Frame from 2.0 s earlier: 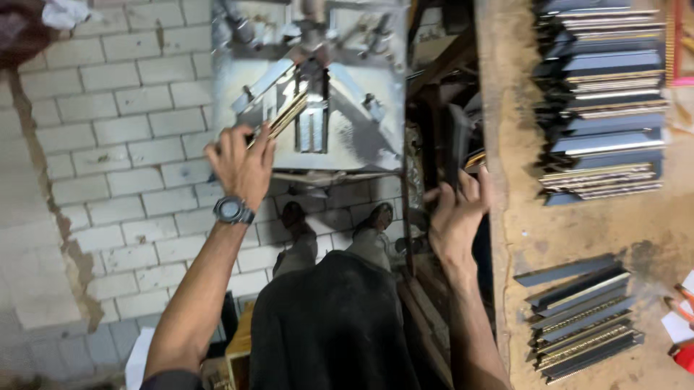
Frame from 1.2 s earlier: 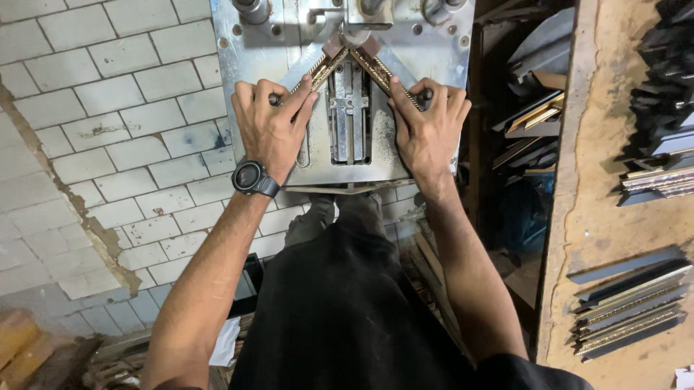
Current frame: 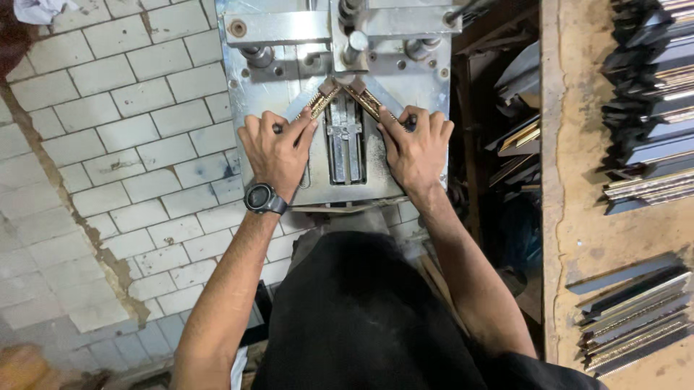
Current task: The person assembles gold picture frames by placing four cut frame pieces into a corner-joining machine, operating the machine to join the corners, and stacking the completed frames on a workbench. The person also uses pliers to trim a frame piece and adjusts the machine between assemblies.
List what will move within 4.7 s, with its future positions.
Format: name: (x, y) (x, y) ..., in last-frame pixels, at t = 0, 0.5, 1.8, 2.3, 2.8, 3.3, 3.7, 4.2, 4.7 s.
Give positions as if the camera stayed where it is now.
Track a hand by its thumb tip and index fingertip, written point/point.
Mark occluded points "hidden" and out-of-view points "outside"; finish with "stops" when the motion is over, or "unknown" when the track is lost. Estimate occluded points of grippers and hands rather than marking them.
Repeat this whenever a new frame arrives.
long gold frame piece: (319, 104) (352, 154) (352, 154) (315, 183) (316, 184) (316, 184) (316, 184) (316, 184) (321, 188)
short gold frame piece: (371, 105) (421, 150) (451, 156) (372, 152) (379, 166) (379, 166) (379, 166) (379, 166) (366, 178)
long gold frame piece: hidden hidden (461, 208) (307, 167) (331, 99) (331, 92) (329, 111) (328, 109) (312, 123)
short gold frame piece: hidden hidden (610, 237) (381, 146) (382, 98) (384, 87) (381, 105) (382, 106) (385, 126)
left hand: (312, 120)/(308, 109) (319, 159)/(315, 141) (446, 235)/(440, 214) (296, 190)/(291, 172) (323, 121)/(318, 104) (324, 118)/(318, 103) (325, 123)/(319, 109) (326, 128)/(322, 116) (348, 182)/(362, 171)
right hand: (380, 122)/(380, 105) (403, 167)/(414, 142) (603, 275)/(628, 266) (409, 189)/(401, 164) (401, 125)/(405, 109) (398, 115)/(400, 99) (397, 124)/(402, 110) (399, 129)/(400, 114) (390, 153)/(388, 120)

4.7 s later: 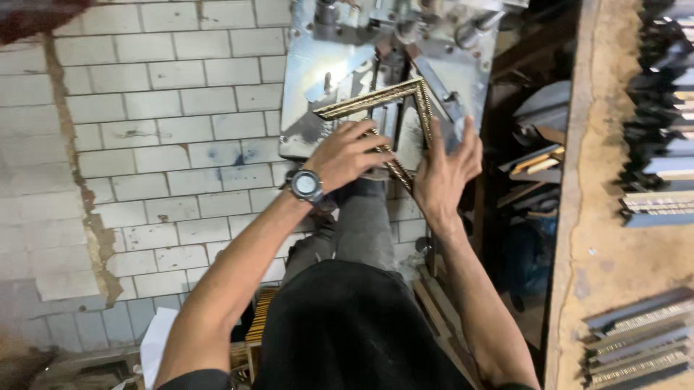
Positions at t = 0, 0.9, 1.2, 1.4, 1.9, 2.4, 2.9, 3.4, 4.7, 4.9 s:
long gold frame piece: (353, 168) (361, 176) (359, 180) (361, 182) hidden hidden hidden hidden hidden hidden
short gold frame piece: (395, 169) (395, 72) (394, 74) (394, 78) hidden hidden hidden hidden hidden hidden
long gold frame piece: (367, 101) (451, 92) (449, 96) (433, 107) hidden hidden hidden hidden hidden hidden
short gold frame piece: (426, 117) (428, 186) (423, 193) (416, 205) hidden hidden hidden hidden hidden hidden
gold picture frame with dark back: hidden hidden hidden hidden (401, 125) (402, 126) (400, 137) (398, 125) (386, 143) (363, 165)
left hand: (380, 164)/(395, 155) (384, 95)/(385, 80) (385, 93)/(385, 78) (384, 93)/(384, 80) (381, 92)/(380, 79) (380, 95)/(382, 82) (386, 96)/(383, 89) (383, 87)/(381, 81) (360, 214)/(361, 210) (339, 223)/(339, 218)
right hand: (425, 144)/(431, 110) (456, 123)/(462, 110) (449, 125)/(458, 104) (442, 128)/(450, 109) (441, 101)/(448, 86) (439, 103)/(446, 89) (440, 106)/(453, 99) (439, 95)/(450, 90) (419, 108)/(439, 91) (411, 136)/(425, 123)

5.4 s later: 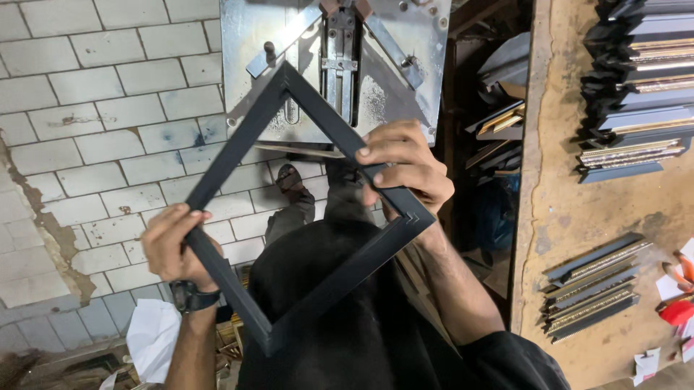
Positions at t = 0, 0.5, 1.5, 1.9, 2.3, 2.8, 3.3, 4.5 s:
gold picture frame with dark back: (298, 208) (274, 182) (265, 190) (267, 226) (431, 214) (533, 221) (504, 234) (414, 202)
orange-handled pliers: (679, 280) (679, 280) (679, 280) (679, 280) (679, 280) (679, 280) (679, 280) outside
left hand: (206, 207)/(200, 215) (243, 231)/(240, 221) (234, 253)/(236, 249) (207, 231)/(201, 228) (312, 192)/(299, 191) (421, 225)/(436, 231) (423, 224)/(449, 220) (403, 206)/(400, 179)
right hand: (361, 200)/(377, 177) (348, 153)/(371, 124) (269, 133)/(270, 100) (363, 197)/(369, 178) (518, 251)/(537, 258) (599, 262)/(597, 236) (581, 254)/(594, 238) outside

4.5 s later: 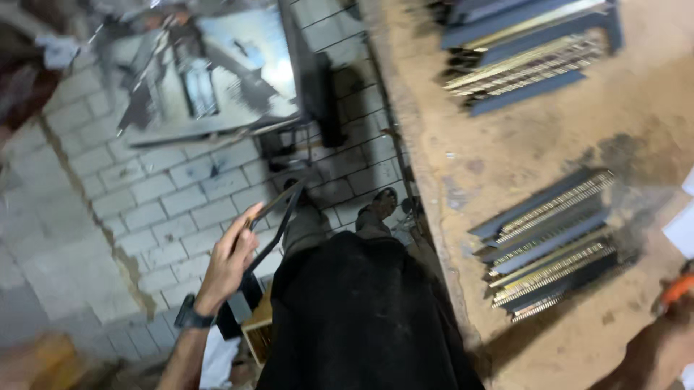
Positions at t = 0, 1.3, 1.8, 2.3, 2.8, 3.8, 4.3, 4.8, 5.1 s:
gold picture frame with dark back: (271, 222) (156, 231) (171, 235) (159, 243) (124, 253) (127, 254) (129, 250) (120, 241) (126, 251)
orange-handled pliers: (677, 292) (169, 282) (169, 283) (143, 287) (77, 282) (121, 288) (126, 275) (115, 278) (103, 289)
left hand: (249, 229)/(254, 203) (92, 282)/(127, 251) (105, 284)/(142, 256) (99, 279)/(128, 260) (12, 269)/(54, 248) (56, 281)/(81, 264) (32, 279)/(64, 260) (38, 280)/(63, 262) (21, 290)/(51, 268)
right hand: (674, 243)/outside (188, 292)/(191, 285) (184, 292)/(190, 286) (149, 295)/(168, 299) (88, 299)/(102, 291) (122, 295)/(146, 293) (127, 298)/(149, 270) (120, 293)/(144, 289) (99, 311)/(132, 286)

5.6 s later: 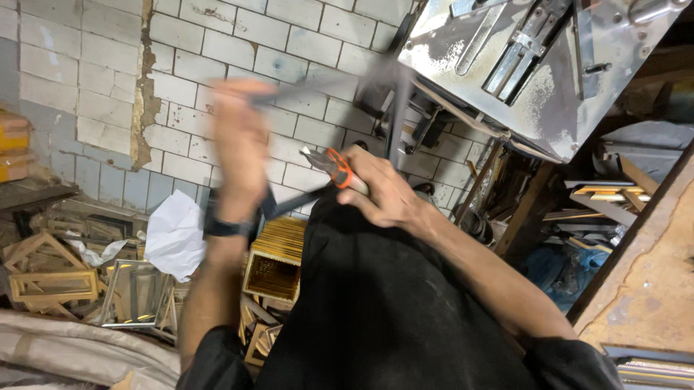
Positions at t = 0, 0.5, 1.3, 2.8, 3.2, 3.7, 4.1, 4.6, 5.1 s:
gold picture frame with dark back: (320, 141) (302, 154) (490, 174) (643, 219) outside stops
orange-handled pliers: (338, 169) (477, 181) (687, 316) outside stops
left hand: (207, 92)/(261, 101) (212, 141)/(257, 130) (474, 176)/(473, 142) (456, 163)/(501, 159) (541, 97)/(560, 76) outside outside outside outside
right hand: (337, 203)/(336, 172) (465, 197)/(467, 177) (691, 316)/(680, 309) (607, 301)/(629, 298) outside outside outside outside outside

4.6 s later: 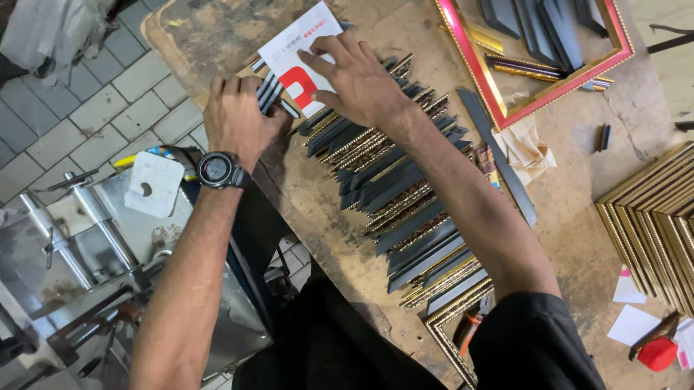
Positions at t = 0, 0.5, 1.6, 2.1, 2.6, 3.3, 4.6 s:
left hand: (274, 108)/(254, 88) (274, 110)/(252, 92) (262, 80)/(244, 74) (252, 105)/(228, 91) (267, 330)/(262, 322) outside (195, 382)/(177, 383)
right hand: (317, 98)/(302, 51) (377, 95)/(378, 64) (161, 101)/(146, 80) (196, 113)/(188, 96) (232, 125)/(231, 107) (58, 272)/(56, 266) unknown

